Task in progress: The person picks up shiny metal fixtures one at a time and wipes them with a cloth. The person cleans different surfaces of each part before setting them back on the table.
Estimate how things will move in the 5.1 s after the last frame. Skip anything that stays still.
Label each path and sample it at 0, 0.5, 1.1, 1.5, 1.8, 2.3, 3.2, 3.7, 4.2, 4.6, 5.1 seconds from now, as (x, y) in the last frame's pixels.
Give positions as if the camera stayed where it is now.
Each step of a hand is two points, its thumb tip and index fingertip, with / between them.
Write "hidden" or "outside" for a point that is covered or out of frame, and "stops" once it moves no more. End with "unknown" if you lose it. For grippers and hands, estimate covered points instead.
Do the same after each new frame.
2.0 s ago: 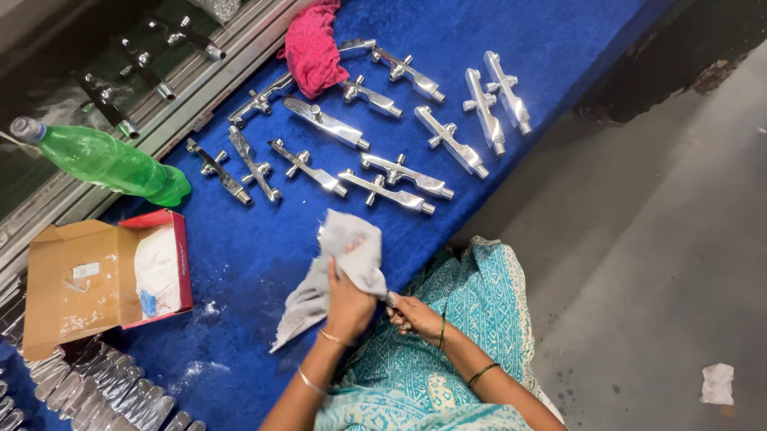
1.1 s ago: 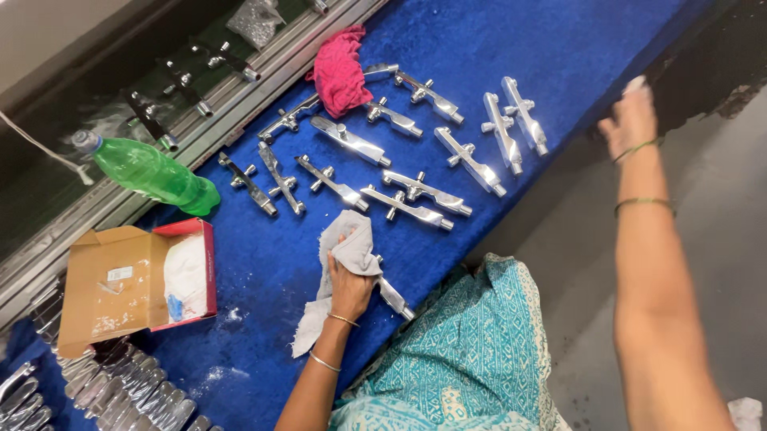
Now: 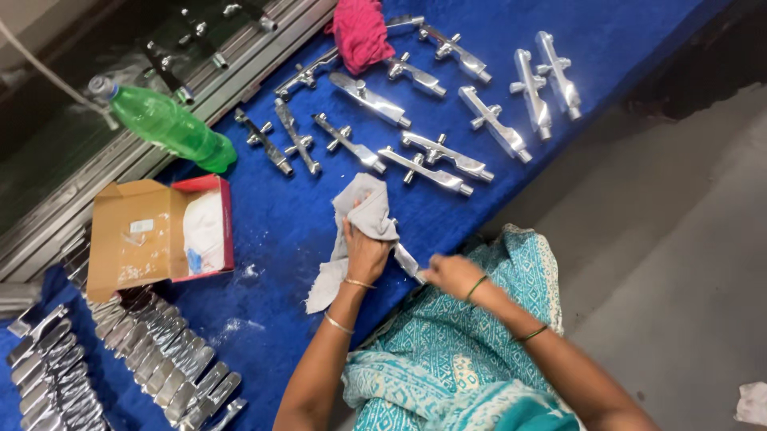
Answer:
light grey cloth: (360, 219) (353, 209) (353, 214) (349, 200) (371, 228) (368, 223) (375, 229) (364, 198) (398, 227) (364, 214) (344, 220)
chrome faucet body: (401, 255) (397, 241) (396, 244) (391, 240) (406, 265) (408, 264) (416, 265) (421, 212) (375, 213) (416, 243) (391, 226)
left hand: (398, 234)/(384, 204) (386, 222)/(373, 189) (393, 231)/(380, 197) (382, 216)/(372, 189) (400, 241)/(394, 212) (394, 240)/(387, 206) (407, 251)/(398, 215) (357, 193)/(371, 192) (445, 251)/(431, 221) (408, 240)/(392, 203) (343, 214)/(344, 207)
right hand: (421, 273)/(433, 269) (411, 273)/(428, 272) (406, 275)/(422, 279) (406, 275)/(422, 277) (406, 275)/(422, 277) (407, 273)/(422, 275) (413, 271)/(428, 274) (458, 245)/(453, 263) (450, 257)/(458, 250) (437, 263)/(447, 255) (425, 257)/(439, 254)

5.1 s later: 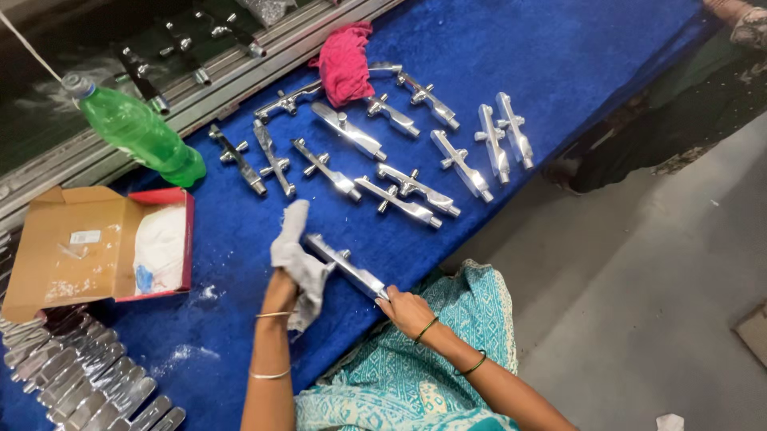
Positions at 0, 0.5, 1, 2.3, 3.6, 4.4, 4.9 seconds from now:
light grey cloth: (300, 261) (368, 262) (378, 248) (403, 266) (342, 227) (294, 261) (298, 269)
chrome faucet body: (348, 268) (355, 225) (358, 221) (371, 239) (365, 293) (386, 273) (417, 177)
left hand: (300, 255)/(301, 248) (385, 261)/(389, 255) (393, 252)/(394, 239) (404, 265)/(403, 248) (349, 237)/(360, 234) (303, 246)/(304, 254) (309, 251)/(309, 264)
right hand: (378, 299)/(391, 297) (409, 273)/(404, 281) (410, 284)/(409, 294) (419, 317)/(420, 322) (443, 345)/(446, 351) (455, 311)/(451, 330) (464, 188)/(466, 200)

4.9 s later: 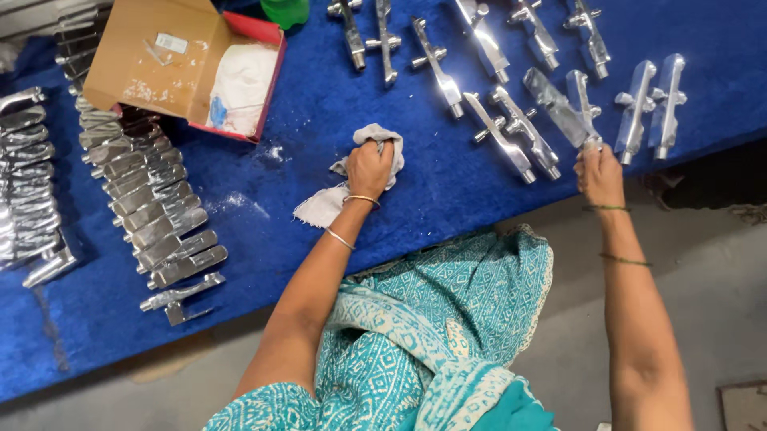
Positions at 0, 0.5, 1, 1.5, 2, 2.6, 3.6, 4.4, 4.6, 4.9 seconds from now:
light grey cloth: (369, 153) (373, 155) (379, 136) (457, 158) (450, 137) (451, 177) (434, 160) (365, 131) (369, 156) (351, 156)
chrome faucet body: (499, 136) (499, 136) (494, 149) (471, 225) (481, 203) (469, 135) (472, 221) (453, 169) (462, 175) (451, 150)
left hand: (390, 140)/(382, 152) (389, 136)/(383, 151) (380, 139)/(385, 136) (482, 205)/(482, 189) (472, 179)/(471, 169) (481, 211)/(479, 195) (465, 200)/(468, 182) (341, 88)/(356, 80) (334, 73)/(349, 63) (334, 137)/(346, 128)
right hand: (590, 144)/(582, 158) (569, 158)/(585, 170) (499, 201)/(511, 204) (457, 226)/(471, 227) (468, 233)/(481, 239) (468, 235)/(475, 236) (452, 224)/(462, 220) (442, 218)/(455, 218) (450, 208)/(480, 193) (438, 188)/(460, 177)

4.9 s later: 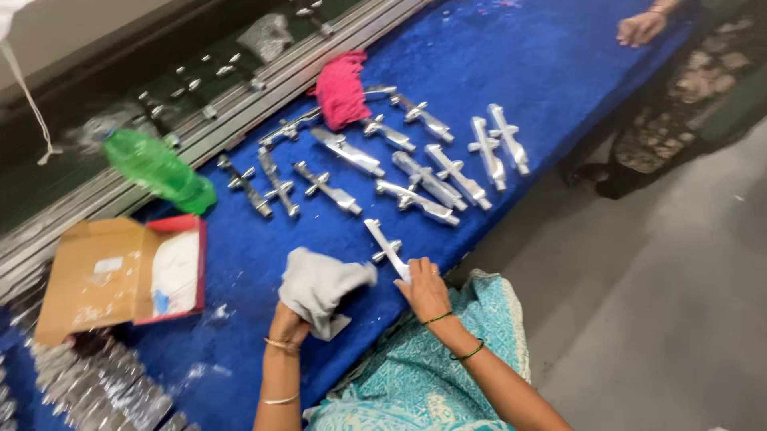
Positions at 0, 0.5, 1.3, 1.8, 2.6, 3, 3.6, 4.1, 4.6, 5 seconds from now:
light grey cloth: (319, 285) (332, 273) (408, 249) (416, 246) (405, 239) (398, 253) (363, 257) (384, 263) (390, 267) (382, 272)
chrome faucet body: (388, 250) (416, 264) (434, 281) (444, 268) (431, 275) (426, 285) (409, 267) (422, 274) (424, 281) (419, 285)
left hand: (298, 276)/(308, 265) (326, 272)/(329, 263) (407, 270)/(405, 256) (422, 263)/(420, 245) (412, 237)/(402, 218) (411, 255)/(399, 234) (378, 265)/(371, 243) (399, 290)/(395, 264) (409, 291)/(404, 264) (388, 278)/(380, 256)
right hand: (399, 283)/(413, 267) (428, 281)/(420, 281) (425, 311)/(435, 301) (437, 315)/(447, 303) (426, 321)/(436, 307) (418, 330)/(426, 308) (441, 268)/(419, 278) (460, 265)/(426, 279) (459, 268)/(427, 286) (453, 274)/(423, 292)

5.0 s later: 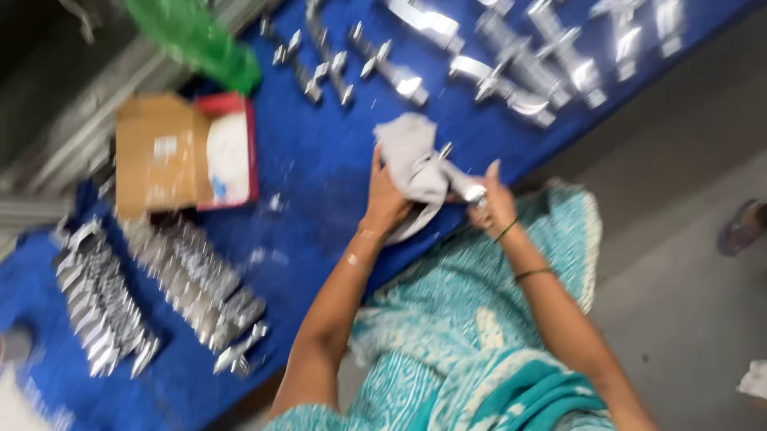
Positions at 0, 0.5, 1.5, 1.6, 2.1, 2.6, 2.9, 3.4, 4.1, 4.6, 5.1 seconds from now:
light grey cloth: (413, 165) (379, 186) (379, 201) (378, 199) (378, 203) (417, 180) (420, 187) (424, 185) (420, 195) (411, 158) (400, 164)
chrome faucet body: (457, 178) (409, 163) (402, 170) (403, 169) (403, 170) (425, 137) (426, 148) (422, 149) (414, 160) (411, 189) (409, 176)
left hand: (420, 173)/(410, 147) (401, 177)/(393, 161) (388, 194)/(385, 187) (381, 192)/(379, 187) (382, 195)/(384, 189) (410, 178)/(410, 162) (424, 189)/(424, 174) (429, 187)/(426, 173) (417, 165)/(414, 153) (414, 132)/(406, 119) (388, 129)/(386, 123)
right hand: (498, 163)/(461, 185) (410, 208)/(417, 174) (400, 235)/(413, 234) (400, 235)/(414, 235) (400, 241)/(413, 241) (436, 217)/(448, 213) (442, 223)/(454, 214) (439, 227)/(456, 213) (452, 219)/(466, 211) (460, 215)/(471, 186) (438, 199)/(459, 204)

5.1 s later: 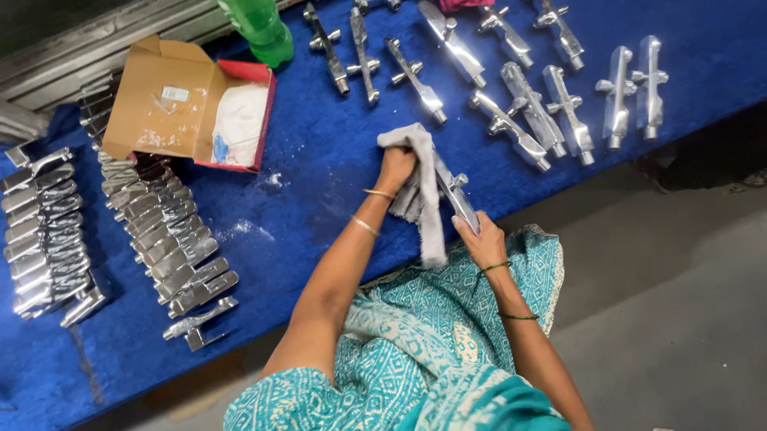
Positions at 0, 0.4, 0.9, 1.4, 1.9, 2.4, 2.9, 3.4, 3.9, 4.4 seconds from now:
light grey cloth: (419, 182) (434, 180) (406, 199) (403, 235) (387, 186) (400, 157) (401, 156) (392, 161) (389, 163) (344, 177)
chrome faucet body: (453, 189) (464, 212) (454, 222) (478, 262) (547, 184) (634, 20) outside (603, 2) stops
chrome faucet body: (506, 35) (506, 35) (506, 35) (506, 35) (506, 35) (506, 35) (506, 35) (495, 10) (545, 1) (430, 211)
left hand: (418, 147)/(416, 141) (447, 167)/(443, 156) (419, 188)/(416, 182) (419, 229)/(417, 227) (403, 153)/(401, 153) (422, 143)/(416, 142) (425, 140)/(418, 142) (413, 144)/(407, 143) (409, 150)/(401, 146) (356, 171)/(355, 152)
right hand: (455, 220)/(470, 230) (452, 237)/(468, 240) (447, 253)/(463, 243) (497, 289)/(503, 270) (543, 224)/(550, 218) (622, 48)/(644, 45) (590, 34)/(615, 23) (491, 52)/(507, 44) (553, 50)/(570, 50) (418, 222)/(434, 206)

